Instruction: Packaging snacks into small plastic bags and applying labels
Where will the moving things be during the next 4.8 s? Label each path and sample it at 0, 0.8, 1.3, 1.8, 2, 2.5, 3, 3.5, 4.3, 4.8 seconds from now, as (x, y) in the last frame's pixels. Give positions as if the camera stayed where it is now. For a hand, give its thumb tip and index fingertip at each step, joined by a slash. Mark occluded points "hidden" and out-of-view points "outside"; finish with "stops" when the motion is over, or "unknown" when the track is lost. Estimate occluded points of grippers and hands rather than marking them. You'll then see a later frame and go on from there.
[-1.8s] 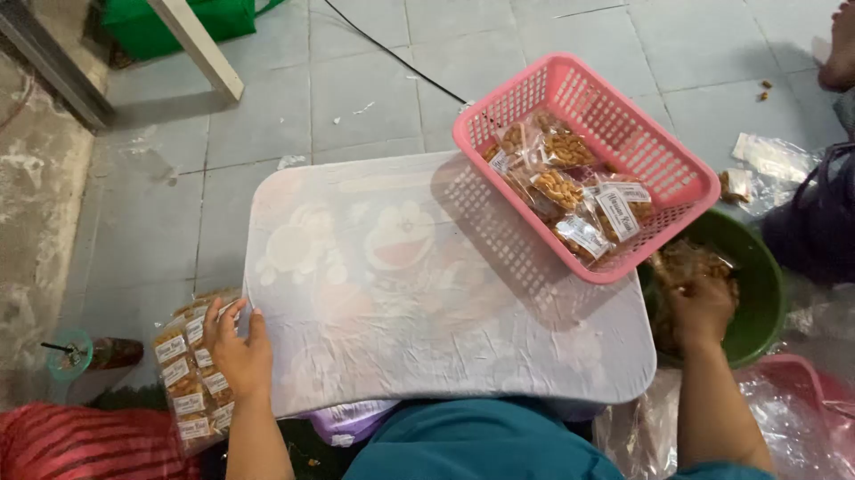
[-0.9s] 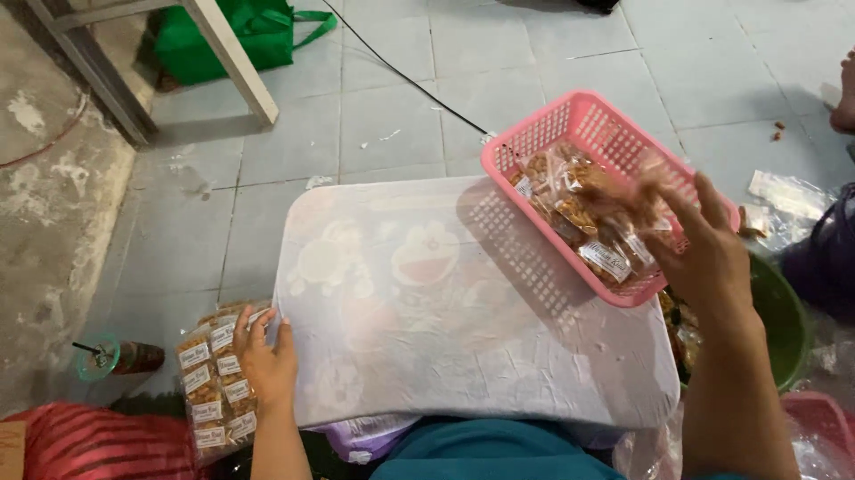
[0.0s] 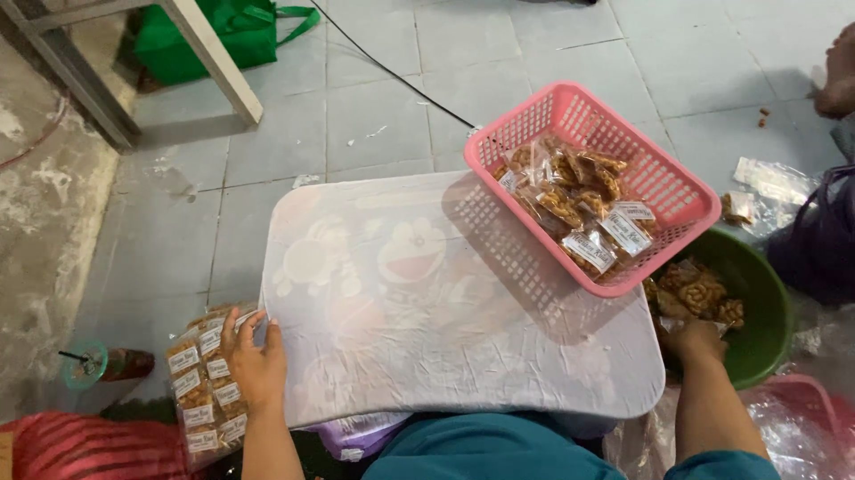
handful of snack packets: (688, 317) (701, 330) outside (597, 224) (585, 237) stops
right hand: (659, 328)/(682, 324) (685, 336)/(702, 345) (825, 263)/(834, 256) (613, 243)/(644, 168) (681, 325)/(679, 316) (642, 451)/(645, 383) (658, 408)/(680, 425) (666, 439)/(654, 404) (625, 450)/(617, 429) (649, 448)/(653, 450)

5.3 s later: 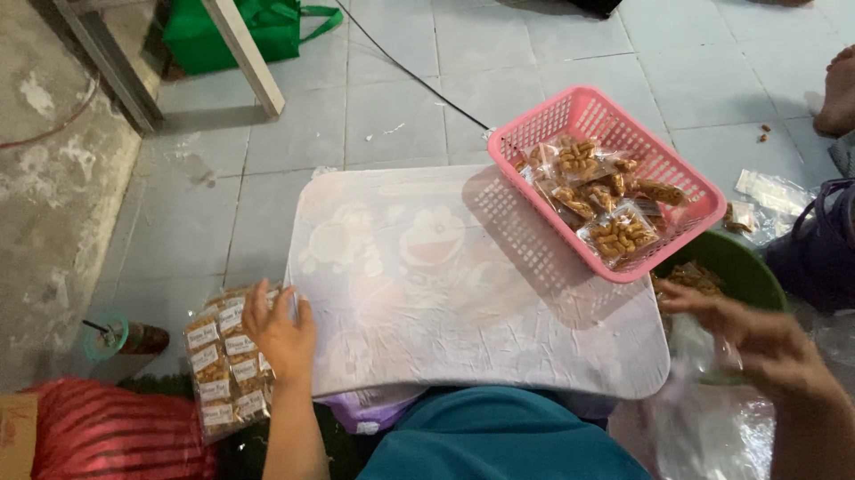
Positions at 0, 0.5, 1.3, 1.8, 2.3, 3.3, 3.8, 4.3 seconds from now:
large clear plastic bag: (701, 393) (522, 296) (459, 272) (464, 290) (439, 275) (370, 238) (379, 224) (393, 235)
left hand: (303, 301)/(296, 293) (439, 313)/(450, 241) (325, 266)/(354, 253) (377, 291)/(406, 276) (392, 286)/(376, 218) (182, 209)/(199, 216) (196, 216)/(211, 221) (228, 207)/(238, 210)
right hand: (721, 365)/(722, 374) (463, 212)/(466, 200) (592, 246)/(582, 238) (449, 212)/(445, 199) (417, 188)/(411, 173) (510, 207)/(506, 190) (509, 176)/(506, 169) (501, 182)/(504, 170)

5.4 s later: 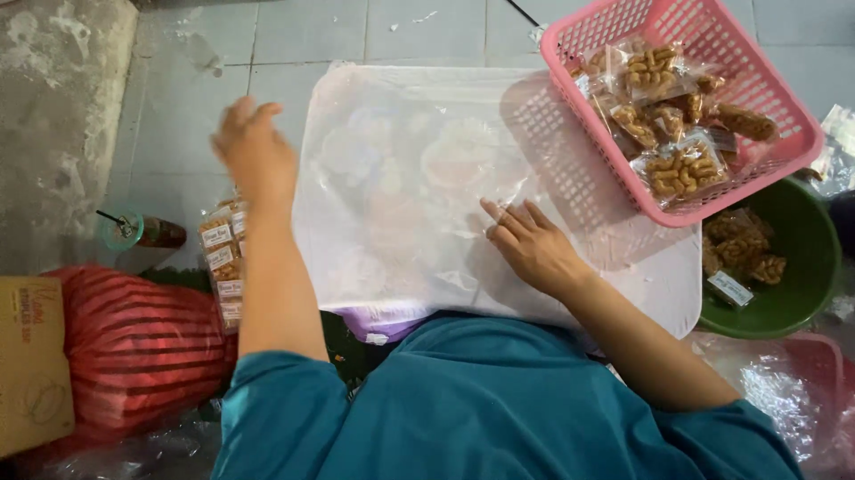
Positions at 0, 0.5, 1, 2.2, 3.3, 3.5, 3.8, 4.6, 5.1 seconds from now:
labeled snack packet: hidden hidden (629, 73) (480, 185) (480, 182) (480, 183) (478, 183) (494, 176) (564, 196)
left hand: (274, 131)/(283, 110) (459, 205)/(434, 159) (463, 201)/(437, 157) (499, 186)/(492, 176) (500, 187)/(492, 183) (499, 188)/(492, 183) (496, 185)/(488, 181) (515, 184)/(509, 169) (501, 233)/(481, 185)
right hand: (489, 239)/(494, 233) (486, 294)/(485, 226) (634, 108)/(624, 59) (505, 180)/(519, 129) (492, 191)/(490, 169) (490, 191)/(486, 172) (489, 189)/(484, 173) (492, 200)/(498, 173) (561, 207)/(569, 199)

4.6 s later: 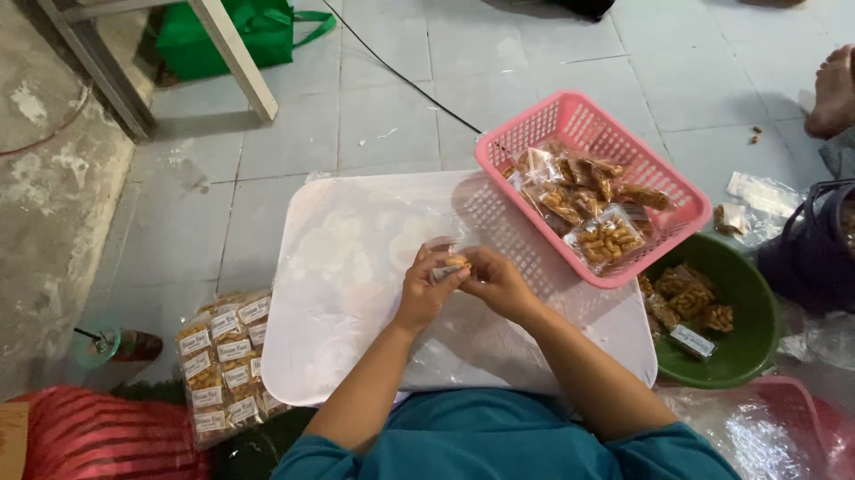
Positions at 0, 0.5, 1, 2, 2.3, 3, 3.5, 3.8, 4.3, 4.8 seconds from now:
large clear plastic bag: (412, 267) (418, 275) (392, 278) stops
labeled snack packet: (452, 265) (514, 277) (501, 257) (467, 307) (468, 313) (471, 315) (472, 308) (474, 306) (472, 314) (457, 318)
left hand: (469, 271)/(463, 259) (465, 314)/(443, 273) (488, 294)/(463, 243) (484, 292)/(479, 282) (494, 307)/(485, 299) (476, 308)/(463, 292) (477, 299)/(462, 286) (479, 299)/(467, 284) (477, 297)/(465, 285) (448, 298)/(439, 290)
right hand: (453, 286)/(456, 262) (512, 287)/(519, 279) (496, 260)/(505, 250) (483, 315)/(492, 281) (462, 338)/(473, 280) (462, 347)/(487, 308) (457, 346)/(462, 296) (456, 341)/(474, 302) (454, 352)/(475, 313) (482, 283)/(547, 232)

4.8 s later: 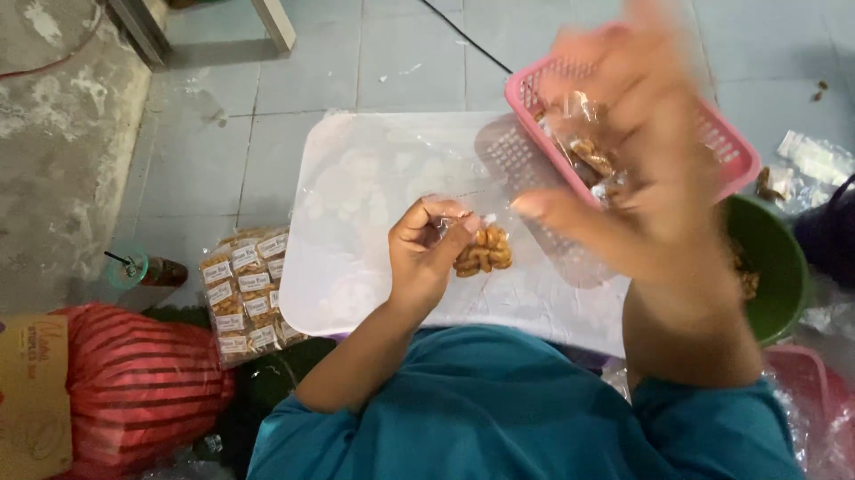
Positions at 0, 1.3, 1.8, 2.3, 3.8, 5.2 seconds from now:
labeled snack packet: (481, 248) (490, 227) (494, 230) (494, 237) (501, 229) (474, 216)
left hand: (473, 228)/(464, 218) (511, 249)/(492, 224) (513, 254)/(490, 234) (496, 234)/(493, 228) (464, 222)/(478, 211) (459, 221)/(450, 183)
right hand: (516, 201)/(600, 140) (499, 204)/(512, 152) (488, 227)/(501, 172) (487, 209)/(488, 166) (516, 245)/(502, 219) (655, 383)/(645, 359)

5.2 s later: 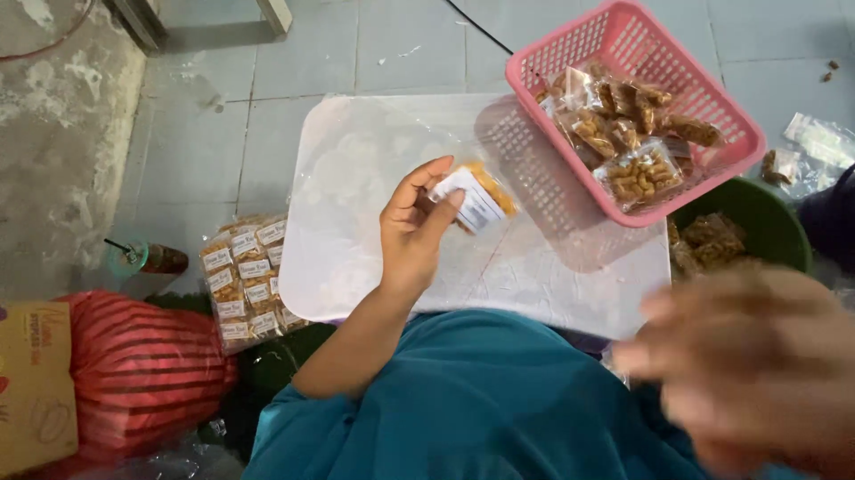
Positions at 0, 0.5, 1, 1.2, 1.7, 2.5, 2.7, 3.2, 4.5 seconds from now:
large clear plastic bag: (414, 187) (414, 187) (414, 187) (414, 187) (427, 191) (427, 192) (426, 192) (434, 205) (414, 181)
labeled snack packet: (474, 196) (503, 233) (497, 214) (533, 195) (572, 224) (490, 211) (490, 211) (478, 196) (398, 110)
left hand: (459, 202)/(450, 163) (496, 230)/(469, 166) (481, 201)/(464, 157) (482, 200)/(473, 168) (479, 230)/(479, 201) (472, 229)/(482, 197) (473, 229)/(482, 197) (500, 302)/(506, 269) (502, 300)/(499, 275)
right hand: (655, 361)/(645, 338) (519, 228)/(525, 180) (513, 206)/(531, 175) (555, 193)/(566, 180) (588, 221)/(595, 214) (505, 224)/(503, 214) (506, 241)/(497, 225) (497, 241)/(486, 215) (399, 168)/(403, 126)

